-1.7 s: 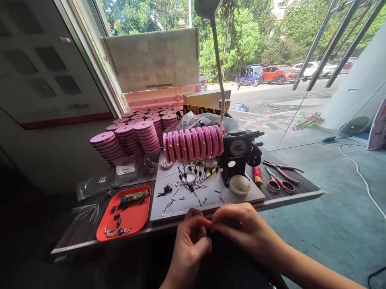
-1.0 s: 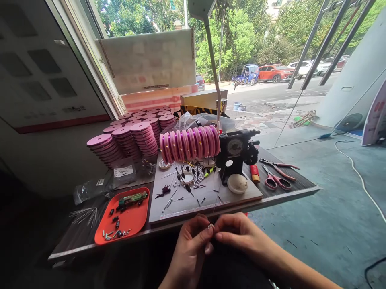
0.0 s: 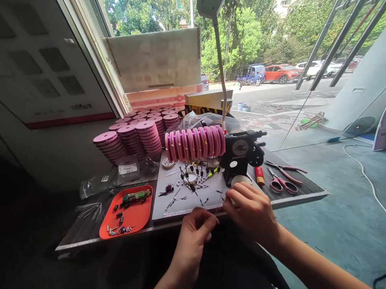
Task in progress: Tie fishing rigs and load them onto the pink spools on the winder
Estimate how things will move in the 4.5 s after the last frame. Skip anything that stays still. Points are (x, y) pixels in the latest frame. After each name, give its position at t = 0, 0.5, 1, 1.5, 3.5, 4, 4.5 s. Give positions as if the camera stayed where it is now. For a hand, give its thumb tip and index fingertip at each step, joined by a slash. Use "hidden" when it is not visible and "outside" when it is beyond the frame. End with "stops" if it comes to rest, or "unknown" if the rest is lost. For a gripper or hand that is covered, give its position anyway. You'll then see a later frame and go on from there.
fishing line rig with small fittings: (217, 216) (206, 213) (172, 208) (191, 220) (203, 229) (205, 225) (208, 227)
left hand: (217, 215)/(217, 224) (208, 216)/(204, 227) (175, 205)/(168, 215) (179, 217)/(181, 219) (207, 246)/(213, 251) unknown
right hand: (229, 194)/(231, 208) (210, 207)/(209, 214) (169, 224)/(164, 225) (206, 207)/(206, 209) (196, 213)/(214, 229) (199, 212)/(216, 229) (202, 209)/(217, 227)

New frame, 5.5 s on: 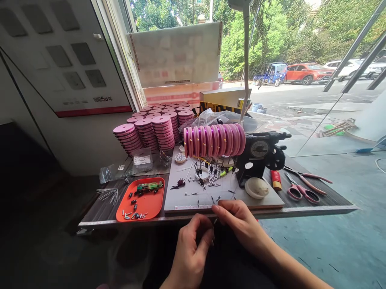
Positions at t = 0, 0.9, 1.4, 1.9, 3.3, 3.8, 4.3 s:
red and yellow thread spool: (276, 179) (276, 179) (276, 179) (276, 179) (276, 179) (243, 193) (174, 224)
fishing line rig with small fittings: (215, 222) (201, 216) (190, 230) (178, 245) hidden (179, 243) (172, 201)
left hand: (213, 228)/(213, 237) (200, 255)/(194, 259) unknown
right hand: (213, 205)/(229, 223) (215, 199)/(228, 224) (309, 165)/(310, 169) unknown

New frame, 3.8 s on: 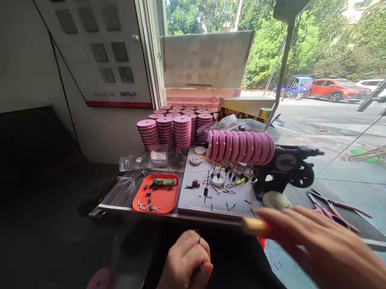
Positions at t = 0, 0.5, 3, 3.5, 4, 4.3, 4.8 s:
pink-handled scissors: (329, 214) (329, 214) (329, 214) (299, 234) (260, 259) (233, 244) (238, 248)
red and yellow thread spool: (269, 203) (210, 217) (286, 199) (294, 200) stops
fishing line rig with small fittings: (199, 238) (200, 196) hidden (195, 226) (206, 256) (206, 258) (206, 260)
left hand: (211, 267)/(210, 279) (194, 191)/(191, 212) unknown

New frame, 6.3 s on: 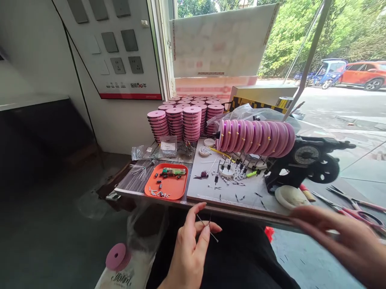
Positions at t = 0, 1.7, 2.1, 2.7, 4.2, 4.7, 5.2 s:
fishing line rig with small fittings: (208, 227) hidden hidden (205, 219) (225, 183) (222, 206) (220, 217)
right hand: (280, 230)/(275, 225) (251, 143)/(248, 137) unknown

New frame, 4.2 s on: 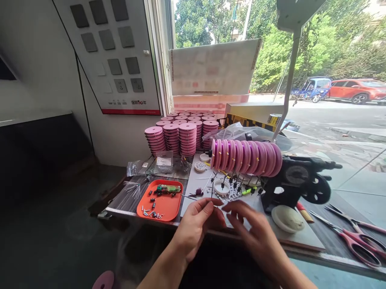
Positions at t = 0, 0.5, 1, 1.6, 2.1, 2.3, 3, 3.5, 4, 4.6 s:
fishing line rig with small fittings: (218, 206) (215, 233) (213, 246) (214, 245) (214, 246) (213, 244) (215, 195) (214, 219) (211, 223) (211, 226)
left hand: (216, 201)/(222, 204) (217, 226)/(220, 237) (215, 238)/(220, 247) (217, 256)/(223, 237) (219, 261)/(224, 240) (218, 265)/(224, 242) (219, 194)/(217, 199) (216, 217)/(212, 221) (215, 221)/(214, 231) (215, 225)/(214, 235)
right hand: (226, 213)/(219, 211) (214, 183)/(214, 187) (215, 184)/(216, 186) (218, 184)/(218, 186) (218, 184)/(220, 186) (217, 183)/(218, 187) (214, 185)/(217, 192) stops

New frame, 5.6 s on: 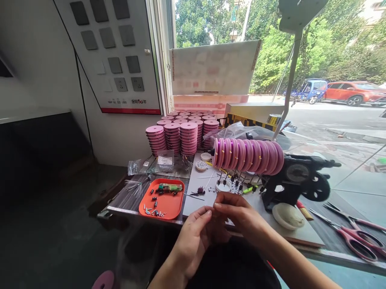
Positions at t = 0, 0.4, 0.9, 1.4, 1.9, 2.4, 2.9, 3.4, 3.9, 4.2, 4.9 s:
fishing line rig with small fittings: (213, 209) (213, 210) (213, 208) (215, 203) (225, 196) (222, 227) (222, 232) (224, 239) (227, 227) (225, 186) (223, 207)
left hand: (214, 210)/(219, 211) (217, 212)/(218, 212) (216, 209)/(216, 209) (209, 206)/(209, 199) (229, 196)/(234, 209) (224, 225)/(229, 242) (223, 230)/(229, 247) (229, 252)/(235, 237) (230, 218)/(241, 215) (231, 184)/(233, 191) (226, 205)/(225, 212)
right hand: (215, 206)/(218, 212) (214, 205)/(217, 211) (215, 201)/(214, 207) (220, 179)/(217, 184) (226, 183)/(223, 188) (226, 183)/(224, 189) (226, 183)/(224, 188) (228, 181)/(226, 185) (224, 178)/(226, 184) (224, 178)/(228, 187) (222, 183)/(226, 192)

